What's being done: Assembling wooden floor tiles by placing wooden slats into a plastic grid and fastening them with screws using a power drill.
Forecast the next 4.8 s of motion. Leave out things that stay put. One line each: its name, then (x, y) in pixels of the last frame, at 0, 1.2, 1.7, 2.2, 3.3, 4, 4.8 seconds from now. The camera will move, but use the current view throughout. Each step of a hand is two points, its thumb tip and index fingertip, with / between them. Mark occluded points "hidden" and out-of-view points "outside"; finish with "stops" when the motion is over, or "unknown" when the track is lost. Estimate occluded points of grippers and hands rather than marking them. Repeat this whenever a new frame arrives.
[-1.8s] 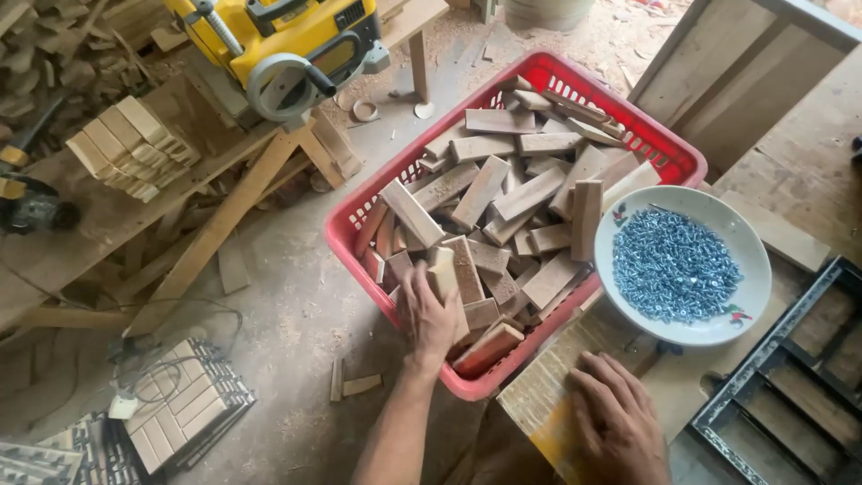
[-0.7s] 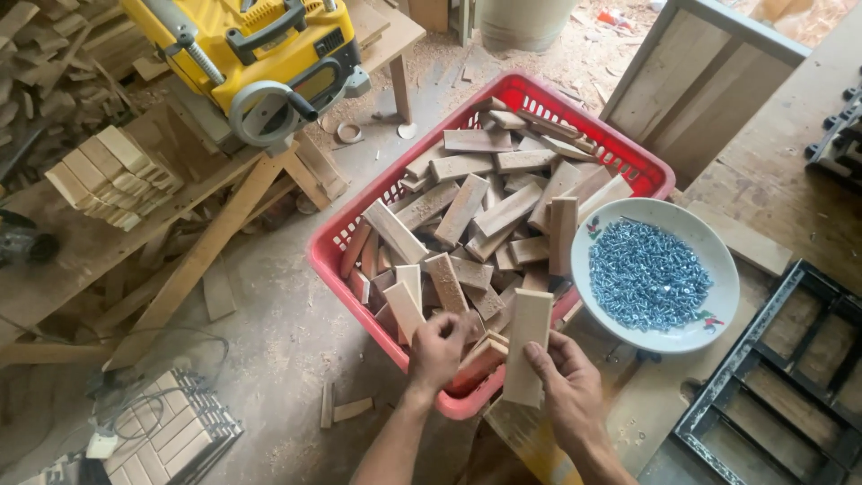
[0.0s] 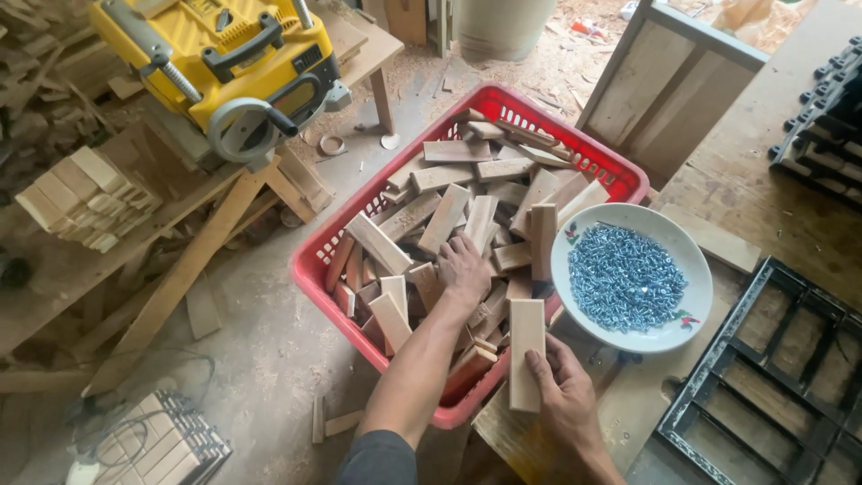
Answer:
wooden slat: (527, 354) (733, 435) (760, 389) (784, 401) stops
wooden slat: (478, 226) (446, 345) (593, 375) (781, 428) (764, 431) (772, 434) (772, 434)
wooden slat: hidden (495, 307) (495, 307) (495, 307) (495, 307) (494, 283) (533, 379)
left hand: (491, 246)/(457, 231) (456, 393)/(458, 389) (595, 413)/(601, 379) (744, 449)/(735, 402) outside/(796, 416) (509, 309)/(482, 285) (509, 337)/(574, 355)
right hand: (531, 356)/(536, 331) (753, 463)/(747, 410) (763, 417)/(752, 383) (832, 462)/(843, 400) outside/(826, 457) outside/(816, 465) outside/(790, 482)

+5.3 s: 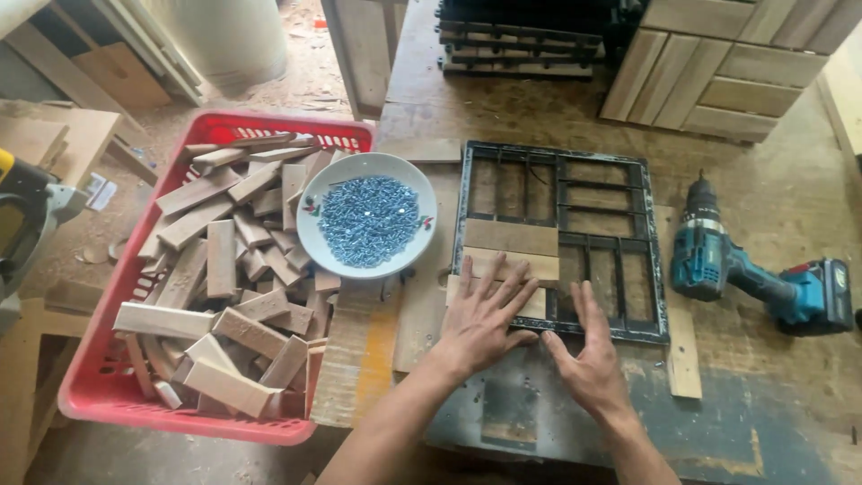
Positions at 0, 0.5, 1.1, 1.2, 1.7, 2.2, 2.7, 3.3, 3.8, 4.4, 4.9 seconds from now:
wooden slat: (496, 298) (499, 297) (523, 295) (519, 296) (515, 295) stops
brown wooden slat: (250, 333) (250, 333) (250, 333) (250, 333) (250, 333) (250, 333) (250, 333) (250, 333) (250, 333) (250, 333) (223, 334)
left hand: (539, 339)/(540, 278) (477, 301)/(454, 277) (523, 289)/(524, 258) (514, 292)/(514, 259) (520, 298)/(519, 259) (490, 314)/(470, 262) (543, 342)/(494, 248) (527, 283)/(487, 224) (576, 297)/(535, 221) (265, 341)/(255, 333) (255, 318)/(237, 314)
right hand: (545, 332)/(587, 278) (543, 335)/(559, 293) (529, 329)/(564, 284) (525, 328)/(554, 284) (529, 325)/(542, 283) (526, 343)/(546, 291) (542, 298)/(570, 259) (529, 285)/(560, 241) (647, 271)/(660, 229) (464, 327)/(453, 296) (364, 358)/(336, 334)

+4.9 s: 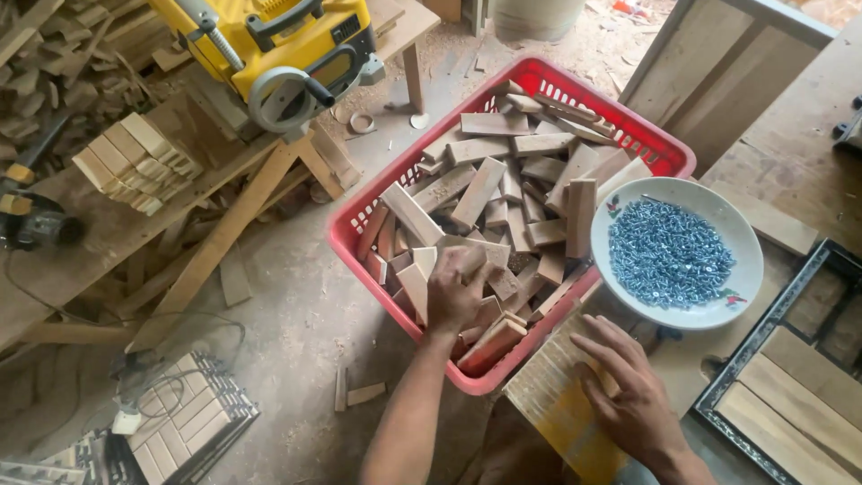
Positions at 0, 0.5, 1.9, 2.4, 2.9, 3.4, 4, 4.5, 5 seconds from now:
brown wooden slat: (461, 261) (488, 310) (550, 285) (521, 286) (521, 281) (533, 290) (541, 292) (492, 301) (543, 322)
wooden slat: hidden hidden (477, 272) (456, 301) (452, 305) (435, 293) (451, 281) (454, 306) (457, 282)
left hand: (491, 265)/(478, 251) (414, 240)/(420, 247) (479, 274)/(473, 244) (463, 274)/(459, 254) (458, 278)/(460, 268) (383, 325)/(344, 303) (468, 279)/(475, 275) (465, 304)/(475, 279) (463, 261)/(470, 240)
right hand: (581, 375)/(573, 337) (524, 336)/(520, 324) (569, 315)/(566, 306) (538, 318)/(539, 304) (515, 313)/(535, 303) (551, 309)/(556, 307) (574, 313)/(560, 303) (507, 338)/(499, 313) (549, 349)/(549, 336)

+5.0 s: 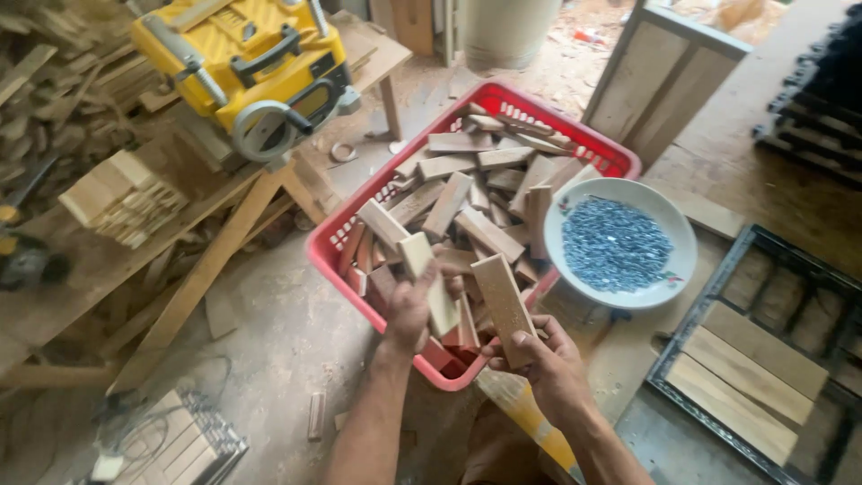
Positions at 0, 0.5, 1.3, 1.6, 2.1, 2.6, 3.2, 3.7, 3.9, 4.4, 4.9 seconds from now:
brown wooden slat: (505, 310) outside (826, 444) stops
wooden slat: (430, 283) (571, 325) (852, 413) outside (860, 464) outside stops
wooden slat: hidden hidden hidden hidden hidden hidden (464, 313) (457, 300) (462, 295) (503, 305) (678, 372)
wooden slat: hidden hidden hidden hidden hidden hidden (448, 295) (434, 287) (440, 296) (452, 306) (616, 341)
left hand: (432, 262)/(440, 245) (600, 319)/(579, 264) outside/(837, 374) outside outside outside (468, 301)/(427, 283) (453, 296)/(453, 273) (436, 284)/(451, 270) (428, 297)/(466, 280) (602, 320)/(638, 312)
right hand: (514, 336)/(515, 326) (836, 464)/outside outside outside outside/(840, 480) (839, 484)/(860, 474) (553, 364)/(551, 326) (473, 347)/(485, 294) (462, 334)/(472, 291) (534, 331)/(498, 300) (714, 423)/(660, 369)

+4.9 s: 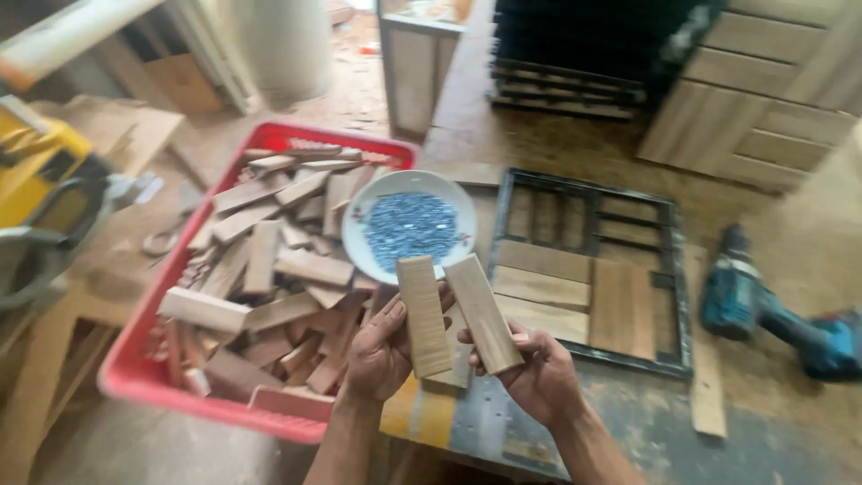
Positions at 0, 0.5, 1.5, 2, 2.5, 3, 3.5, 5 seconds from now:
wooden slat: (483, 314) (673, 310) (675, 319) stops
wooden slat: (424, 315) (590, 292) (634, 238) (612, 231) (612, 231) (636, 224) (623, 257) (599, 256)
left hand: (402, 304)/(433, 281) (611, 275)/(587, 265) (630, 219)/(596, 206) (599, 222)/(584, 212) (602, 234)/(583, 207) (604, 233)/(606, 199) (606, 235)/(598, 230) (568, 243)/(576, 215)
right hand: (517, 341)/(475, 317) (655, 348)/(671, 326) (681, 247)/(692, 231) (644, 232)/(654, 220) (638, 240)/(647, 235) (685, 230)/(693, 204) (661, 267)/(658, 263) (618, 267)/(622, 253)

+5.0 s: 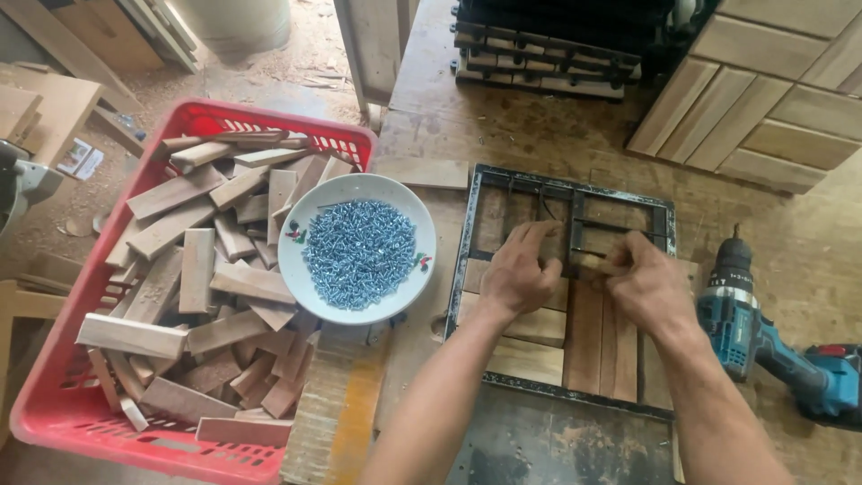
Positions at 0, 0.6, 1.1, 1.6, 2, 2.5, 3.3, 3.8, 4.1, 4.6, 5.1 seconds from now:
wooden slat: (583, 267) (474, 326) (265, 401) (271, 397) stops
wooden slat: (253, 282) (253, 282) (253, 282) (262, 280) (181, 341) (371, 295) (625, 272) (637, 275) (632, 274) (641, 270) (641, 270)
wooden slat: hidden hidden hidden hidden (223, 361) (355, 338) (496, 302) (501, 299) (498, 299) (524, 290) (607, 231)
left hand: (548, 262)/(558, 227) (453, 321)/(463, 306) (229, 400)/(228, 386) (289, 267)/(249, 287) (221, 325)/(221, 310) (333, 320)/(355, 286) (497, 276)/(522, 265) (497, 271)/(539, 271) (497, 274)/(534, 271) (523, 282)/(520, 244) (597, 275)/(575, 225)
right hand: (603, 285)/(609, 268) (479, 371)/(455, 381) (436, 412)/(408, 400) (430, 418)/(405, 408) (378, 408)/(354, 394) (428, 311)/(393, 301) (663, 292)/(634, 271) (573, 277)/(565, 253) (569, 292)/(566, 250) (513, 325)/(524, 290) (622, 245)/(629, 233)

